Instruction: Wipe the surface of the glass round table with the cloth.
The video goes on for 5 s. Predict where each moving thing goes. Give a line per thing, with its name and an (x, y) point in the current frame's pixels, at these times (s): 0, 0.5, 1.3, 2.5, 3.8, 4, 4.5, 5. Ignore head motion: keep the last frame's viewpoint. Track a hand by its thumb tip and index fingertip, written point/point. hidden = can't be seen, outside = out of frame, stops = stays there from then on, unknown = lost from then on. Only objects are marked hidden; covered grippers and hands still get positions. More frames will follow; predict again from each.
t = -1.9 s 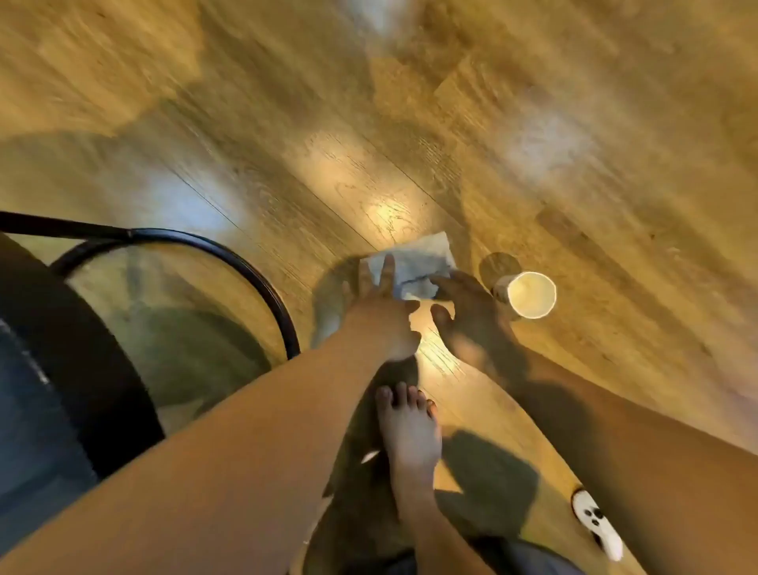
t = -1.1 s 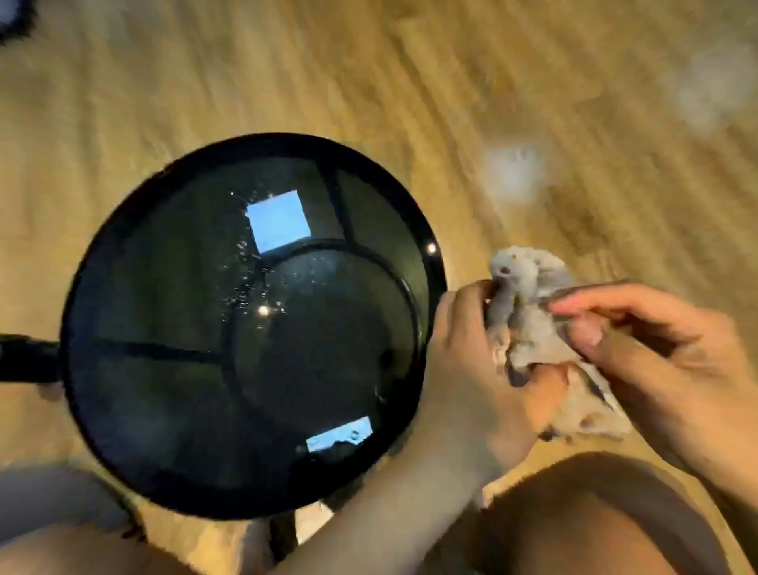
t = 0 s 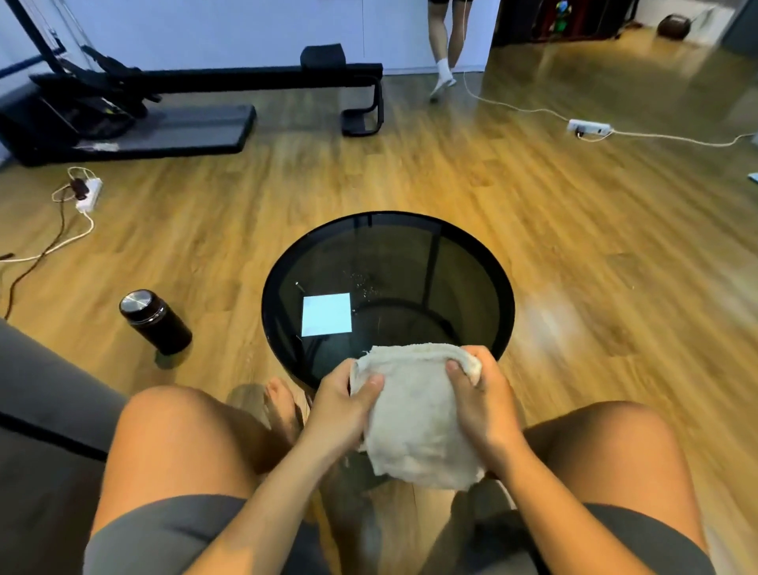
light grey cloth: (419, 413) (452, 360) (485, 309) (389, 360) (499, 311) (440, 330) (496, 302) (366, 367)
left hand: (382, 367)/(385, 365) (360, 349)/(342, 323) (360, 350)/(343, 320) (350, 344)/(340, 321) (352, 345)/(339, 322) (352, 346)/(340, 322) (352, 347)/(339, 322) (338, 336)/(331, 315)
right hand: (451, 354)/(446, 355) (405, 378)/(425, 355) (457, 309)/(468, 294) (362, 387)/(361, 367) (482, 313)/(485, 305) (426, 352)/(425, 331) (480, 298)/(491, 292) (373, 370)/(369, 356)

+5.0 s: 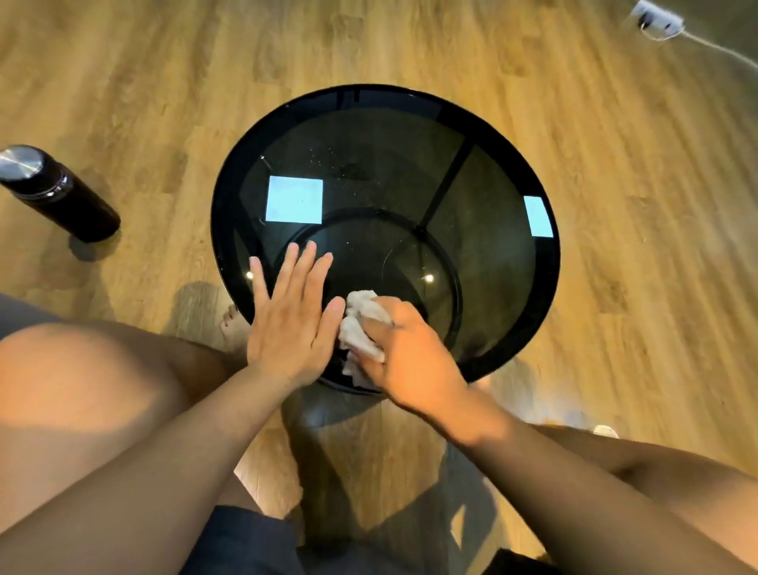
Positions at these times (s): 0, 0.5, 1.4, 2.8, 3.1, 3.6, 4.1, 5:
light grey cloth: (364, 334) (401, 309) (272, 234) (348, 348) (227, 177) (385, 358) (240, 144) (211, 146)
left hand: (330, 290)/(319, 251) (282, 232)/(257, 197) (259, 213)/(241, 188) (253, 223)/(223, 197) (265, 225)/(230, 194) (261, 224)/(233, 192) (265, 225)/(237, 195) (259, 222)/(221, 192)
right hand: (374, 341)/(368, 318) (399, 327)/(399, 310) (253, 227)/(258, 221) (332, 353)/(319, 330) (227, 167)/(235, 163) (361, 363)/(364, 346) (232, 137)/(245, 125) (206, 154)/(222, 149)

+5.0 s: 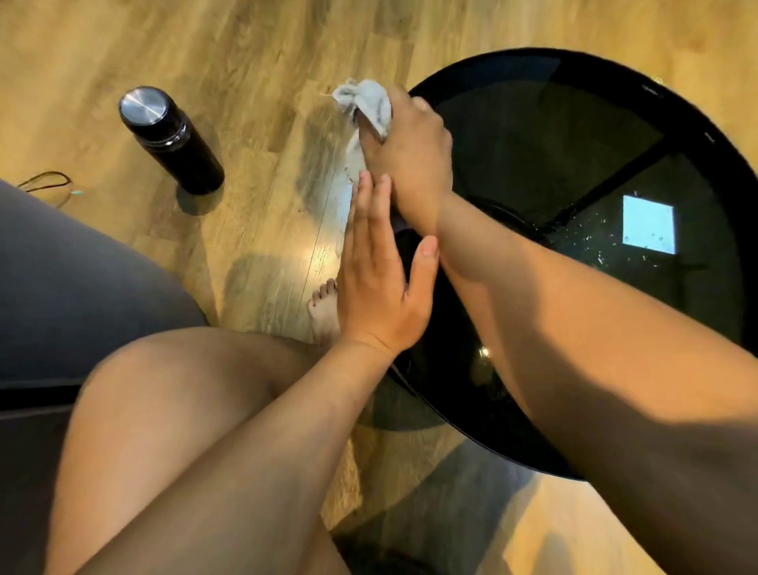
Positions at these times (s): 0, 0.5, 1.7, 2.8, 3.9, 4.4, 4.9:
light grey cloth: (366, 119) (474, 298) (525, 375) (571, 372) (564, 348) (498, 327) (456, 140)
left hand: (426, 232)/(377, 182) (423, 236)/(390, 203) (514, 372)/(516, 296) (525, 325)/(559, 341) (573, 351)/(564, 290) (440, 236)/(421, 187) (457, 235)/(437, 175)
right hand: (360, 129)/(374, 123) (520, 229)/(487, 241) (602, 384)/(616, 410) (646, 313)/(632, 289) (588, 316)/(587, 294) (499, 368)/(513, 303) (448, 164)/(463, 108)

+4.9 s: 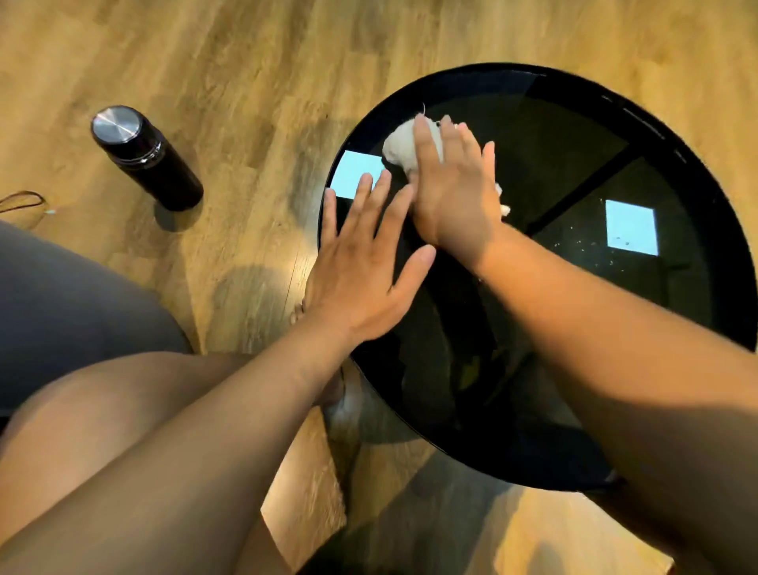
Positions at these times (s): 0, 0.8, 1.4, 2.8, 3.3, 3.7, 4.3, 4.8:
light grey cloth: (424, 152) (458, 316) (420, 124) (472, 427) (482, 223) (463, 92) (657, 346) (416, 343)
left hand: (425, 246)/(404, 187) (411, 236)/(398, 195) (409, 233)/(389, 192) (413, 240)/(391, 191) (418, 247)/(400, 203) (415, 243)/(397, 200) (430, 279)/(414, 225) (397, 257)/(383, 216)
right hand: (418, 175)/(430, 120) (452, 347)/(463, 289) (419, 144)/(434, 105) (474, 460)/(457, 417) (468, 211)/(484, 184) (453, 87)/(467, 60) (669, 362)/(684, 330) (386, 368)/(400, 327)

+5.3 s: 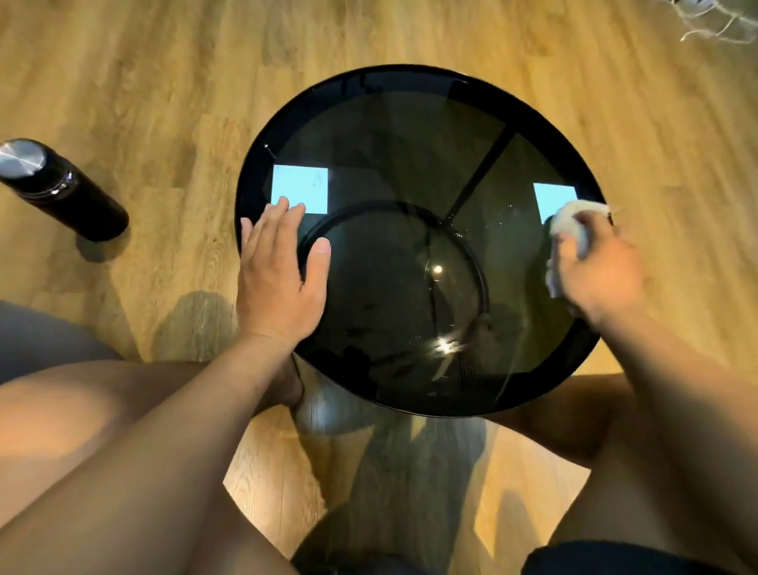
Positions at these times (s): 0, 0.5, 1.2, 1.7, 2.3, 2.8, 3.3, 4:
light grey cloth: (573, 239) (483, 326) (451, 329) (346, 326) (418, 204) (577, 231) (352, 306) (394, 147)
right hand: (553, 232)/(565, 218) (477, 344)/(471, 301) (471, 341)/(467, 298) (338, 353)/(336, 310) (409, 228)/(418, 200) (573, 227)/(579, 199) (354, 335)/(336, 296) (379, 177)/(376, 145)

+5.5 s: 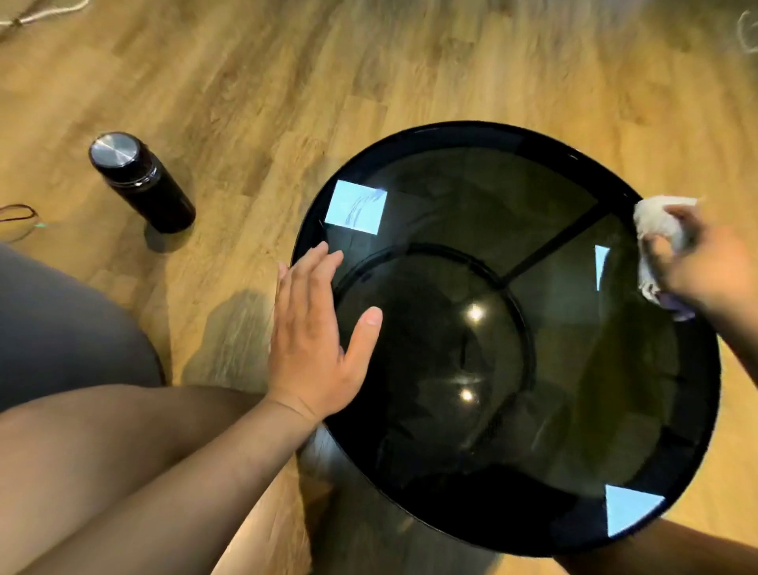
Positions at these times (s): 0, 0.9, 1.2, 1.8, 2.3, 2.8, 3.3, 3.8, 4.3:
light grey cloth: (663, 243) (628, 371) (555, 245) (708, 327) (440, 398) (475, 412) (716, 438) (345, 343) (610, 258)
left hand: (369, 303)/(339, 256) (386, 326)/(369, 271) (381, 316)/(360, 259) (366, 315)/(346, 265) (365, 317)/(346, 266) (367, 316)/(348, 266) (375, 305)/(359, 251) (300, 264)/(288, 243) (355, 281)/(332, 228)
right hand: (649, 231)/(662, 208) (634, 373)/(640, 336) (540, 261)/(552, 243) (699, 313)/(716, 287) (472, 426)/(473, 375) (449, 426)/(475, 395) (695, 417)/(723, 390) (318, 367)/(327, 317) (571, 254)/(583, 237)

